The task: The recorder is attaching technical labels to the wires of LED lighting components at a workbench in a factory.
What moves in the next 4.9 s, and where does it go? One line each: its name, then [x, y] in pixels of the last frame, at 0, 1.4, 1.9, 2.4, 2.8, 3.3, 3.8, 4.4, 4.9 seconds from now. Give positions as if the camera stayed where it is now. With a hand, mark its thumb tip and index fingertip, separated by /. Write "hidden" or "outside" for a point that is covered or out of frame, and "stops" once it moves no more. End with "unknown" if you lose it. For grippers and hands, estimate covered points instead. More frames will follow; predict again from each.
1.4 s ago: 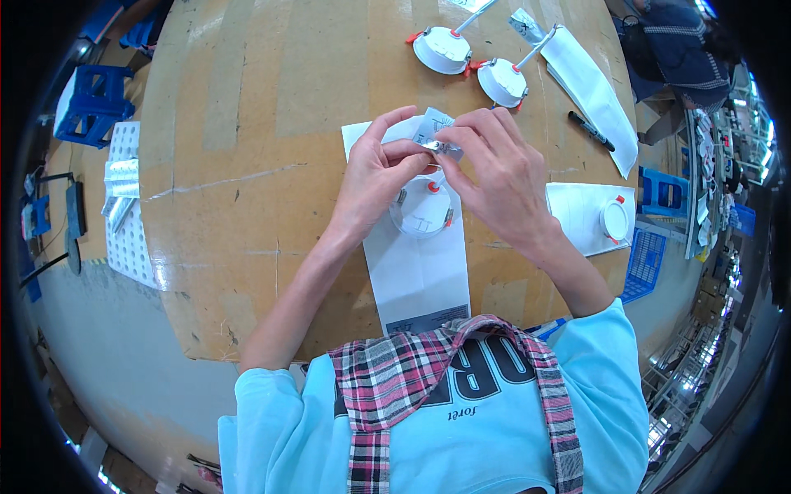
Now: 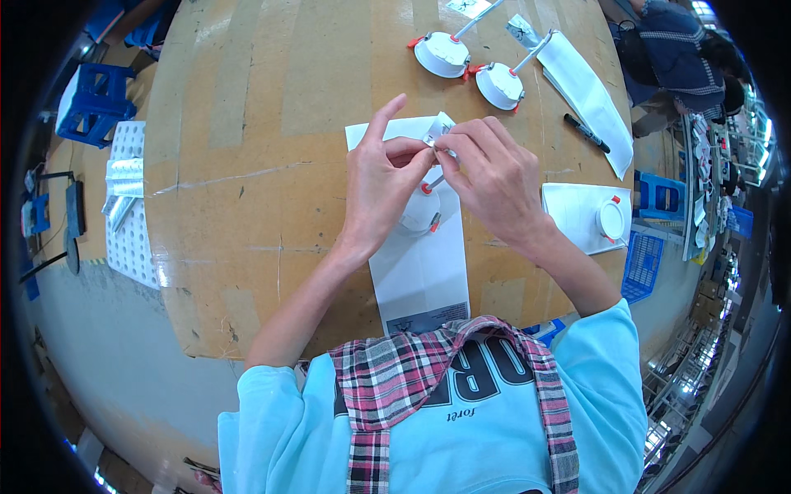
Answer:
white round LED downlight with red clips and wire: [415, 205] [411, 211] [409, 208] [405, 212] [402, 213] [396, 216] [399, 213] [398, 208] [398, 217]
silver printed label: [438, 133] [428, 142] [428, 134] [424, 136] [427, 144] [424, 145] [428, 144] [429, 147] [434, 160]
left hand: [430, 153]/[402, 104] [426, 149]/[405, 107] [425, 150]/[419, 144] [419, 151]/[419, 150] [418, 153]/[414, 151] [411, 151]/[411, 149] [414, 153]/[415, 150] [405, 141]/[413, 130] [428, 163]/[425, 153]
right hand: [447, 157]/[454, 149] [446, 151]/[449, 146] [442, 153]/[449, 147] [435, 153]/[441, 147] [438, 154]/[443, 149] [436, 157]/[442, 155] [435, 152]/[446, 151] [451, 160]/[446, 154] [436, 167]/[443, 170]

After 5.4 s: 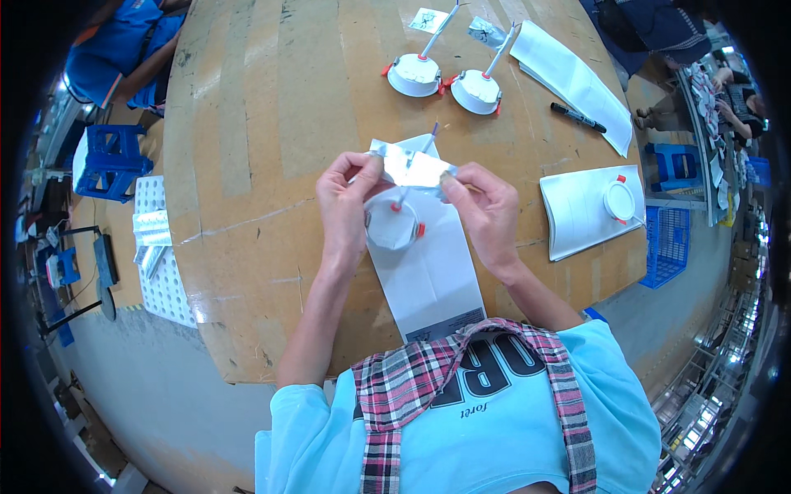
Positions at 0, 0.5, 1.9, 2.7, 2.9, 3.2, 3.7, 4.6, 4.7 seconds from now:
white round LED downlight with red clips and wire: [391, 224] [387, 225] [401, 225] [409, 221] [410, 216] [405, 218] [404, 219] stops
left hand: [379, 159]/[382, 168] [368, 155]/[376, 160] [384, 154]/[398, 156] [384, 157]/[395, 151] stops
right hand: [448, 181]/[445, 186] [455, 195]/[453, 196] [422, 164]/[418, 163] [428, 158]/[430, 160] [449, 135]/[455, 122] [423, 157]/[417, 126] [407, 143]/[409, 133] [428, 163]/[426, 155] [438, 166]/[437, 159]

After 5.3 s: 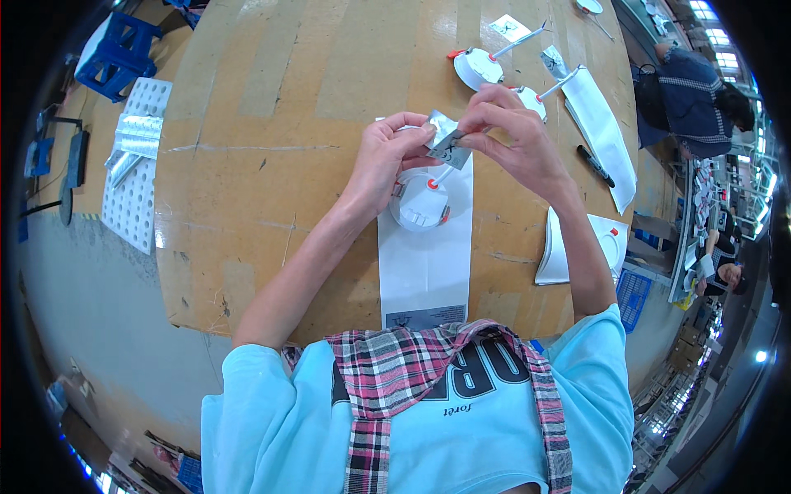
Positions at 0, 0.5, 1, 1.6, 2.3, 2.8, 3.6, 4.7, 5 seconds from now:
white round LED downlight with red clips and wire: [419, 203] [423, 206] [421, 200] [413, 203] [421, 216] [416, 211] [428, 213] [440, 216] [443, 213]
silver printed label: [447, 141] [448, 141] [447, 137] [453, 148] [472, 181] [475, 242] [479, 241] [490, 224] [490, 221]
left hand: [430, 125]/[438, 127] [432, 129]/[443, 126] [429, 125]/[441, 123] [431, 128]/[438, 122] [436, 203]/[431, 175] [423, 227]/[441, 224] [446, 233]/[461, 223] [466, 240]/[466, 236] [474, 229]/[467, 225]
right hand: [462, 145]/[467, 135] [454, 134]/[454, 120] [457, 136]/[456, 118] [470, 162]/[466, 139] [486, 196]/[492, 181] [564, 213]/[536, 200] [488, 220]/[483, 228] [491, 223]/[480, 217] [495, 221]/[483, 213]

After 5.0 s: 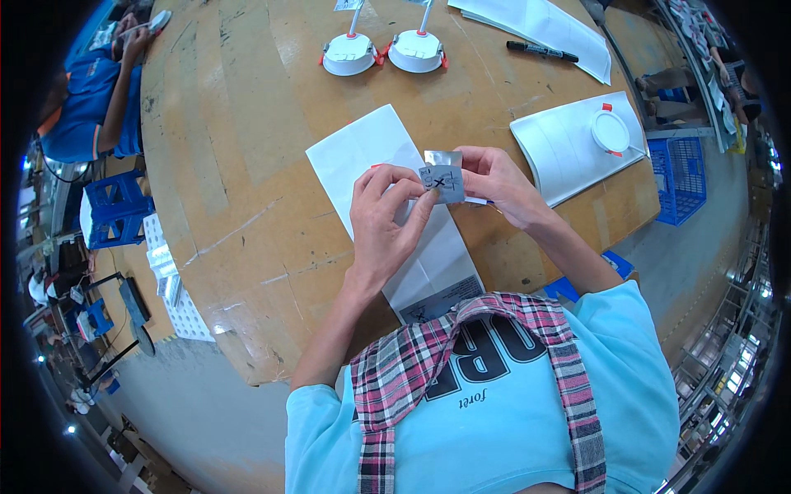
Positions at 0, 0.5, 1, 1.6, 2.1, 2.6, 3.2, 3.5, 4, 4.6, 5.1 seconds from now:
white round LED downlight with red clips and wire: [389, 200] [391, 198] [393, 199] [390, 192] [394, 202] [394, 207] [397, 205] [398, 205] [398, 205] [406, 197] [406, 198]
silver printed label: [442, 179] [446, 178] [447, 173] [448, 160] [449, 160] [452, 166] [453, 163] [453, 163] [455, 165] [468, 158] [472, 169]
left hand: [430, 196]/[420, 197] [432, 195]/[425, 198] [438, 196]/[431, 191] [422, 179]/[423, 177] [438, 162]/[438, 139] [433, 163]/[440, 152] [435, 158]/[444, 150] [437, 159]/[443, 152] [439, 162]/[449, 153] [440, 188]/[440, 171] [440, 201]/[443, 191]
right hand: [446, 177]/[437, 173] [456, 155]/[438, 157] [452, 189]/[461, 163] [464, 183]/[471, 171] [465, 178]/[472, 166] [461, 172]/[466, 160] [463, 163]/[466, 143] [462, 164]/[466, 132] [461, 163]/[462, 145] [473, 153]/[479, 146] [461, 148]/[464, 148]

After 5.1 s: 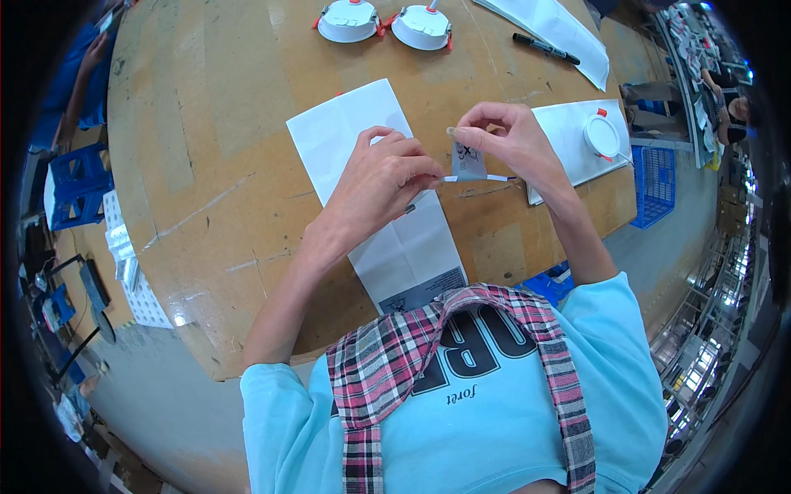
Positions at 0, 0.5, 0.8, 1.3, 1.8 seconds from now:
white round LED downlight with red clips and wire: [393, 182] [393, 183] [386, 191] [387, 207] [391, 202]
silver printed label: [468, 157] [472, 166] [473, 173] [463, 172] [424, 136]
left hand: [429, 187]/[433, 176] [433, 197]/[442, 189] [428, 205]/[439, 197] [430, 210]/[438, 201] [433, 185]/[428, 172]
right hand: [459, 134]/[460, 134] [455, 138]/[458, 143] [458, 137]/[458, 135] [460, 155]/[464, 159] [477, 129]/[462, 121]

